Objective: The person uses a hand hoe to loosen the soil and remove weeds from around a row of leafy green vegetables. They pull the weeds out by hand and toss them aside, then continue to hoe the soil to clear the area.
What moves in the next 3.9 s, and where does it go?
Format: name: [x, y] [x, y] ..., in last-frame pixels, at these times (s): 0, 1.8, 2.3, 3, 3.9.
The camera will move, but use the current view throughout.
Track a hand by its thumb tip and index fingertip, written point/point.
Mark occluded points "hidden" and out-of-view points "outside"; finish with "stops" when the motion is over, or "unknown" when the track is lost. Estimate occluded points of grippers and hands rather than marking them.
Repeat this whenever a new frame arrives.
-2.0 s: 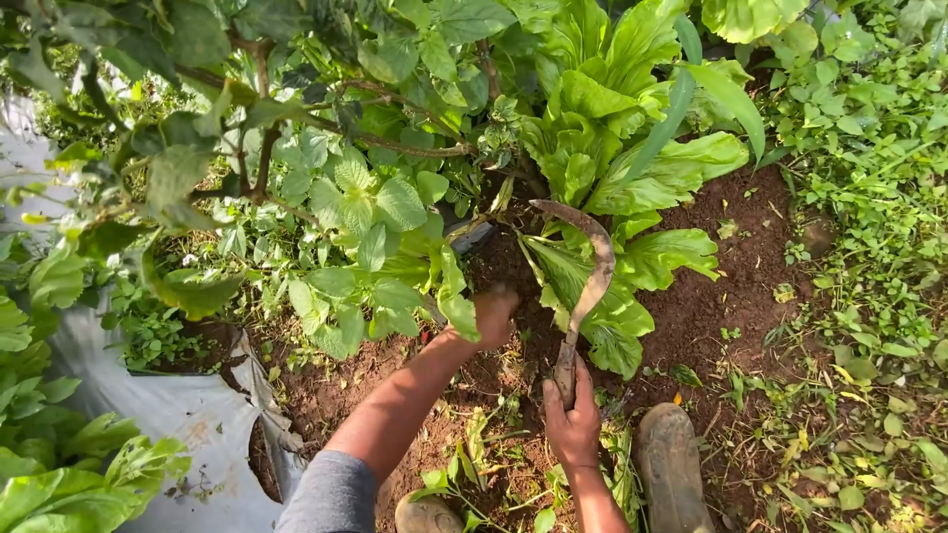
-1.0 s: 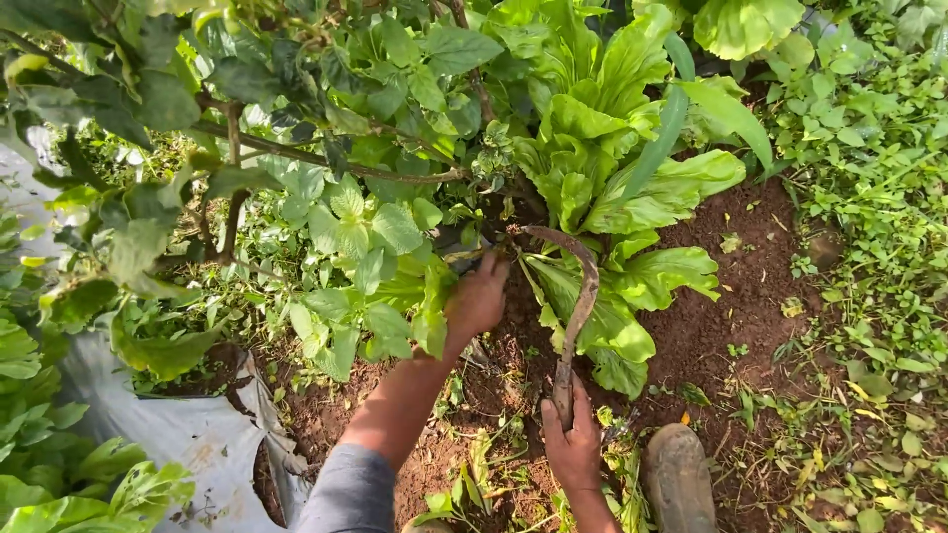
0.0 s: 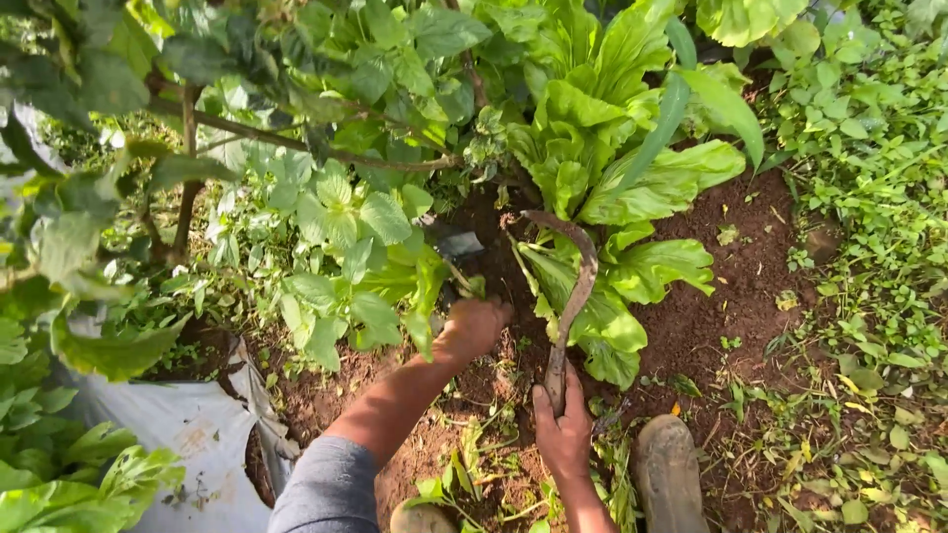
curved sickle hoe with wooden handle: [578, 298] [552, 409] [548, 414] [467, 379] [481, 318]
left hand: [476, 331]/[501, 323] [450, 350]/[458, 359] [488, 476]/[501, 452] [401, 284]/[402, 281] [421, 294]/[438, 264]
right hand: [538, 392]/[560, 365] [562, 501]/[588, 464] [563, 510]/[586, 470] [487, 431]/[487, 392] [480, 403]/[514, 366]

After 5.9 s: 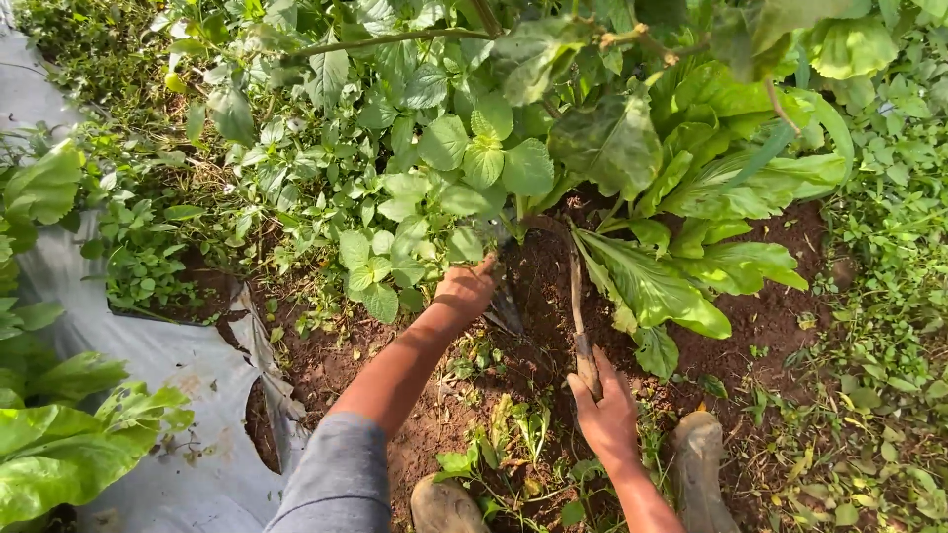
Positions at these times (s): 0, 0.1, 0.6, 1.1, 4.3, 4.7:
curved sickle hoe with wooden handle: [576, 296] [577, 295] [552, 324] [554, 285] [500, 317] [531, 305]
round-leaved weed plant: [375, 269] [375, 269] [366, 274] [371, 275] [368, 301] [353, 272]
left hand: [469, 283]/[502, 268] [480, 269]/[487, 244] [466, 278]/[451, 294] [384, 288]/[405, 275] [422, 317]/[432, 327] [447, 307]/[435, 300]
right hand: [573, 377]/[599, 347] [573, 379]/[599, 348] [554, 403]/[574, 368] [532, 363]/[558, 336] [513, 391]/[532, 352] [536, 383]/[557, 346]

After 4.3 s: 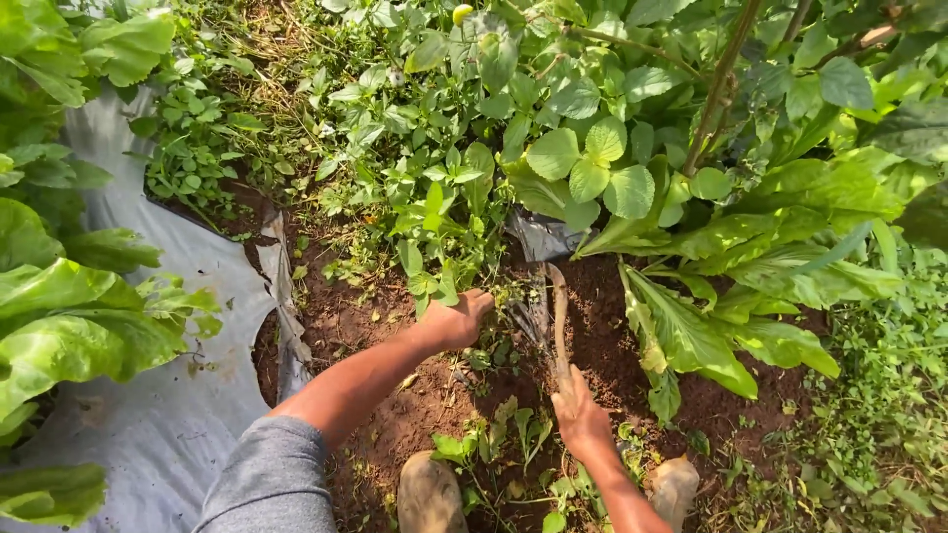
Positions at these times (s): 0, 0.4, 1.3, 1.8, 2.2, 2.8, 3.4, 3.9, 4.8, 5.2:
curved sickle hoe with wooden handle: [560, 323] [592, 321] [575, 354] [592, 364] [615, 356] [641, 384] [612, 362] [574, 311] [563, 256] [557, 252]
round-leaved weed plant: [432, 266] [437, 235] [435, 259] [429, 236] [451, 262] [442, 251] [442, 251] hidden hidden hidden
left hand: [487, 299]/[486, 311] [518, 298]/[503, 287] [506, 291]/[512, 268] [491, 289]/[503, 250] [518, 357]/[502, 322] outside/[588, 523] [514, 355]/[549, 350] [457, 282]/[454, 291] [451, 304]/[448, 311] [459, 311]/[456, 317]
right hand: [556, 394]/[578, 364] [579, 394]/[602, 366] [569, 411]/[586, 391] [585, 433]/[600, 410] [591, 436]/[613, 408] [623, 467]/[646, 440] [595, 451]/[614, 421] [563, 386]/[586, 357] [570, 318]/[578, 297] [562, 313]/[572, 298]

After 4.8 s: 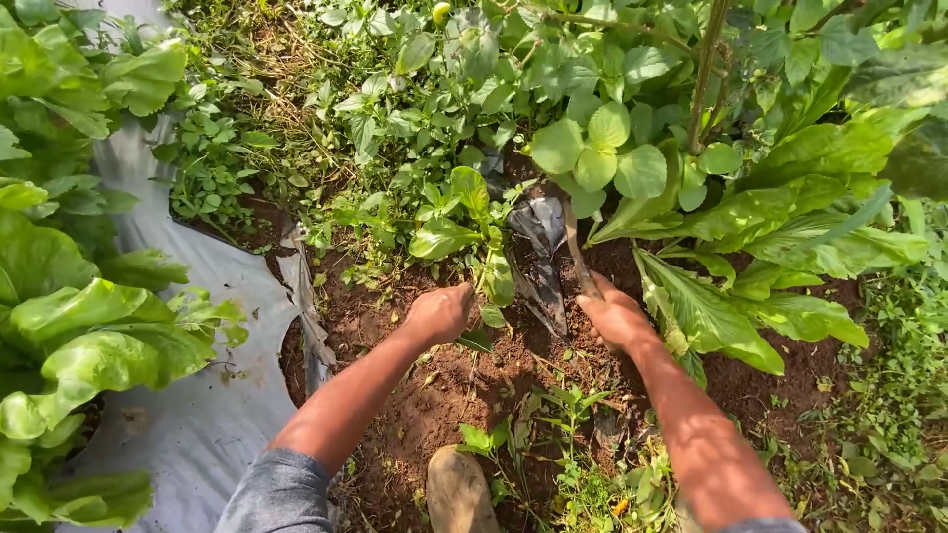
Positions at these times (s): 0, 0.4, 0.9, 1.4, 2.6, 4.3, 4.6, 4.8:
curved sickle hoe with wooden handle: [573, 244] [566, 241] [600, 270] [636, 288] [678, 358] [661, 369] [629, 392] [620, 420]
crumpled dark gray plastic scrap: [539, 222] [534, 222] [568, 251] [563, 243] [693, 532] [701, 531] stops
long silvery plastic strip: [542, 302] [542, 302] [542, 302] [542, 302] [542, 302] [506, 275] [536, 337] [492, 298]
small lettuce seedling: [471, 230] [471, 230] [504, 261] [498, 271] [523, 264] stops
round-leaved weed plant: hidden hidden hidden hidden [506, 460] [524, 407] stops
left hand: [467, 301]/[464, 309] [475, 307]/[473, 313] [510, 315]/[514, 322] [489, 231]/[500, 235] [548, 398]/[553, 402] [528, 324]/[520, 325] [538, 321]/[542, 329] [530, 333]/[506, 348]
right hand: [586, 305]/[592, 284] [577, 301]/[586, 285] [634, 349]/[639, 317] [634, 369]/[657, 337] [708, 437]/[708, 397] [641, 464]/[656, 427] [651, 481]/[658, 440] [642, 494]/[633, 451]

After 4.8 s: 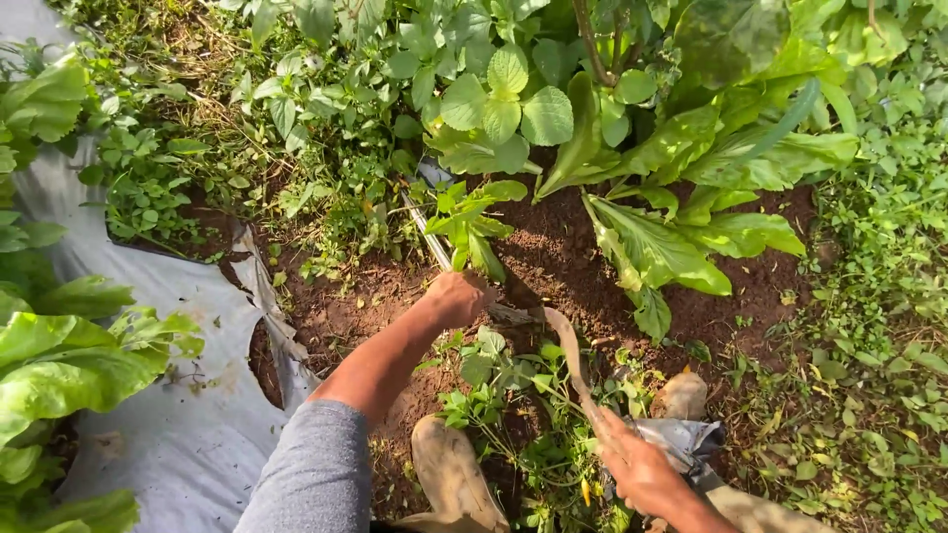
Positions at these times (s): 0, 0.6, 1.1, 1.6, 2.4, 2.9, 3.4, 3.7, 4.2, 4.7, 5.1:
curved sickle hoe with wooden handle: [573, 363] [613, 414] [563, 356] [660, 340] [602, 376] [436, 284] [457, 247] [469, 202] [485, 174] [472, 218] [489, 217]
long silvery plastic strip: [452, 266] [449, 363] [453, 385] [436, 364] [563, 396] [525, 383] stops
small lettuce seedling: [471, 225] [471, 225] [471, 225] [471, 225] [471, 225] [471, 225] [439, 203] [430, 211] [384, 206] [368, 217] [316, 237]
small thin weed sprig: hidden hidden hidden hidden hidden hidden hidden hidden hidden [428, 225] [405, 172]
left hand: [484, 294]/[463, 313] [517, 450]/[514, 463] [515, 482]/[518, 463] [549, 435]/[520, 403] outside/[665, 519] [442, 431]/[446, 385] [372, 318]/[370, 329] [352, 300]/[356, 291] [384, 264]/[390, 211] [373, 251]/[394, 246] [376, 216]/[396, 219]
right hand: [599, 427]/[590, 390] [680, 492]/[673, 448] [619, 438]/[611, 391] [706, 445]/[709, 401] [664, 432]/[657, 393] [498, 358]/[486, 316] [529, 290]/[489, 251] [519, 267]/[519, 222] [524, 262]/[533, 215] [502, 270]/[510, 233] [517, 283]/[523, 239]

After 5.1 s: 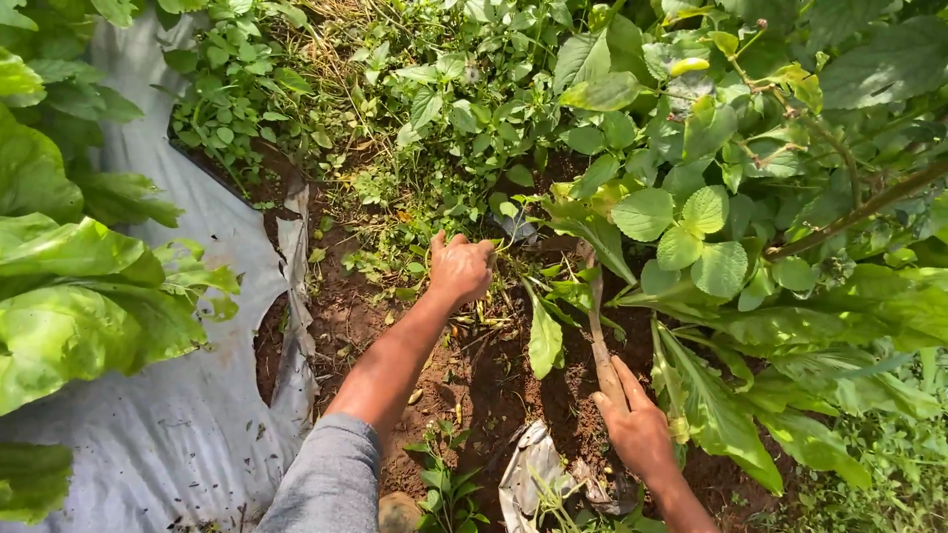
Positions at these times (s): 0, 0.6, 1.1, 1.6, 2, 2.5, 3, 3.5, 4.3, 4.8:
curved sickle hoe with wooden handle: [595, 318] [611, 359] [573, 351] [568, 365] [615, 348] [554, 307] [540, 410] [502, 441] [539, 403] [672, 399]
small lettuce seedling: [548, 314] [548, 314] [548, 314] [494, 339] [437, 251] [437, 251] [437, 251] [437, 251] [452, 260] [454, 292]
small thin weed sprig: [508, 222] [466, 210] [364, 330] stops
left hand: [476, 258]/[490, 268] [467, 223]/[469, 226] [482, 275]/[535, 248] [476, 298]/[464, 307] [404, 292]/[398, 282] [396, 325]/[391, 329] [437, 497]/[437, 455] [374, 279]/[403, 226] [456, 282]/[430, 258] [436, 344]/[435, 321]
right hand: [601, 399]/[619, 356] [593, 439]/[617, 410] [560, 421]/[584, 390] [552, 442]/[575, 405] [574, 429]/[603, 400] [534, 373]/[549, 355] [563, 485]/[572, 443] [529, 524]/[537, 480] [544, 510]/[550, 458] [612, 490]/[633, 471]

